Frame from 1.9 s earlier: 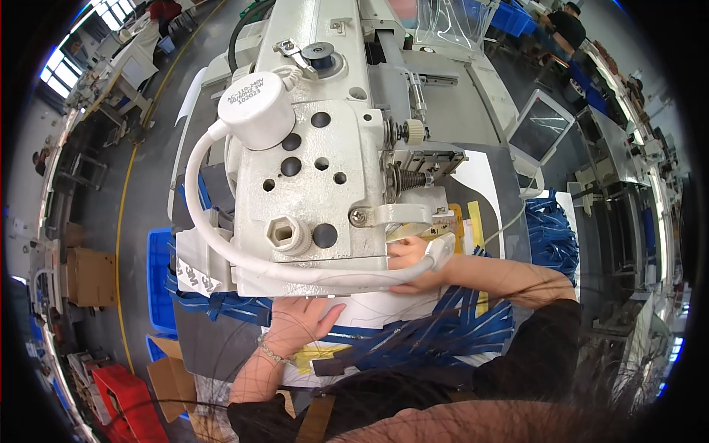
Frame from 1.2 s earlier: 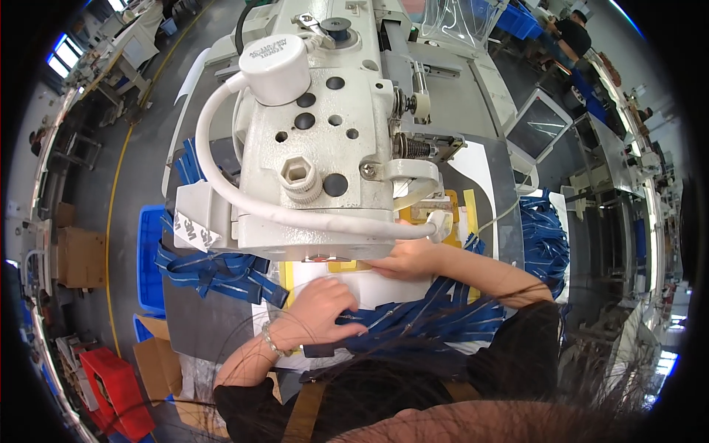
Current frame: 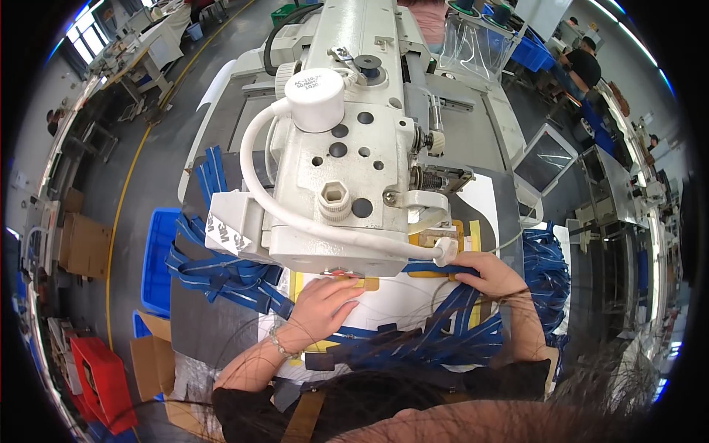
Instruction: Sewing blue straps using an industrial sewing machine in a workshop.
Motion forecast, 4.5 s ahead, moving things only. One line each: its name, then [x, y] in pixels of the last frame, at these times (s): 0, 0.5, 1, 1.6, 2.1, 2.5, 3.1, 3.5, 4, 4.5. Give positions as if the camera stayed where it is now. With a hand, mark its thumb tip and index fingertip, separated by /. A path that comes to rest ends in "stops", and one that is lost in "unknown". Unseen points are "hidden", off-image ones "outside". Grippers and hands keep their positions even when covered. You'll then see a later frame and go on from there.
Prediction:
blue zipper strap: [412, 267] [415, 269] [390, 275] [394, 273] [467, 262] hidden hidden hidden [474, 261] [472, 258]
left hand: [353, 306]/[361, 292] [346, 302]/[353, 293] [341, 300]/[349, 292] [341, 305]/[350, 298] [360, 326]/[366, 306] [367, 335]/[369, 307] [368, 333]/[370, 305] [368, 330]/[369, 303] [369, 336]/[373, 304] [371, 340]/[379, 307]
right hand: [463, 274]/[446, 259] [434, 279]/[424, 259] [413, 282]/[398, 274] [375, 226]/[382, 204] [395, 286]/[384, 278] [406, 284]/[393, 275] [406, 290]/[399, 279] [403, 289]/[391, 276] [402, 290]/[390, 279] [397, 287]/[383, 277]

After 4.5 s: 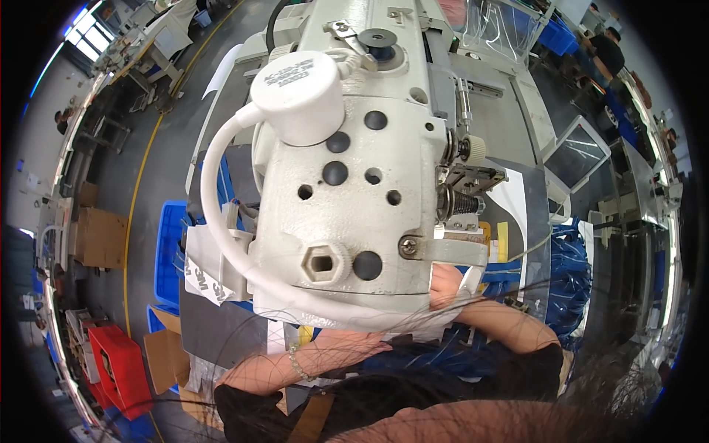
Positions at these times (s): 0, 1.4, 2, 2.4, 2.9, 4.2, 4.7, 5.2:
blue zipper strap: [498, 269] [494, 269] [497, 268] hidden hidden [378, 282] [375, 281] [500, 272]
left hand: [385, 348]/[395, 315] [386, 351]/[389, 313] [390, 348]/[390, 312] [390, 346]/[389, 311] [388, 346]/[388, 312] [388, 337]/[386, 310] [354, 299]/[356, 281] [350, 302]/[349, 286]
right hand: [415, 294]/[400, 284] [392, 301]/[377, 289] [422, 301]/[406, 285] [425, 306]/[414, 289] [422, 307]/[411, 288] [429, 297]/[402, 290] [417, 298]/[395, 288] [392, 303]/[384, 288]

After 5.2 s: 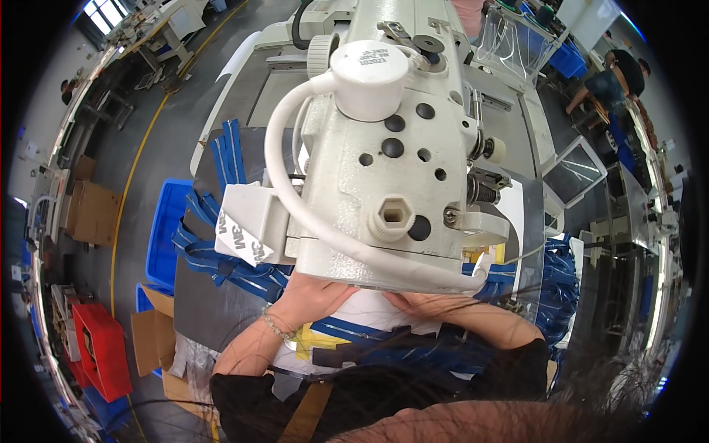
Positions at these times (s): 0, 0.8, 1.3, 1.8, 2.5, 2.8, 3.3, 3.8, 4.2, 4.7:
blue zipper strap: [498, 271] [446, 270] [443, 269] [444, 268] [498, 272] [457, 274] [381, 275] [406, 275] [403, 275] [379, 273]
left hand: [353, 290]/[355, 274] [345, 292]/[349, 276] [344, 292]/[345, 277] [351, 291]/[353, 275] [355, 289]/[355, 284] [355, 287]/[367, 277] [356, 287]/[371, 274] [354, 284]/[376, 273] [360, 285]/[374, 270] [363, 292]/[363, 281]
right hand: [393, 295]/[387, 279] [388, 290]/[385, 280] [388, 295]/[382, 279] [387, 296]/[382, 280] [420, 282]/[412, 272] [420, 282]/[407, 267] [410, 259]/[388, 253] [418, 272]/[402, 258] [417, 278]/[399, 258] [410, 287]/[398, 276]

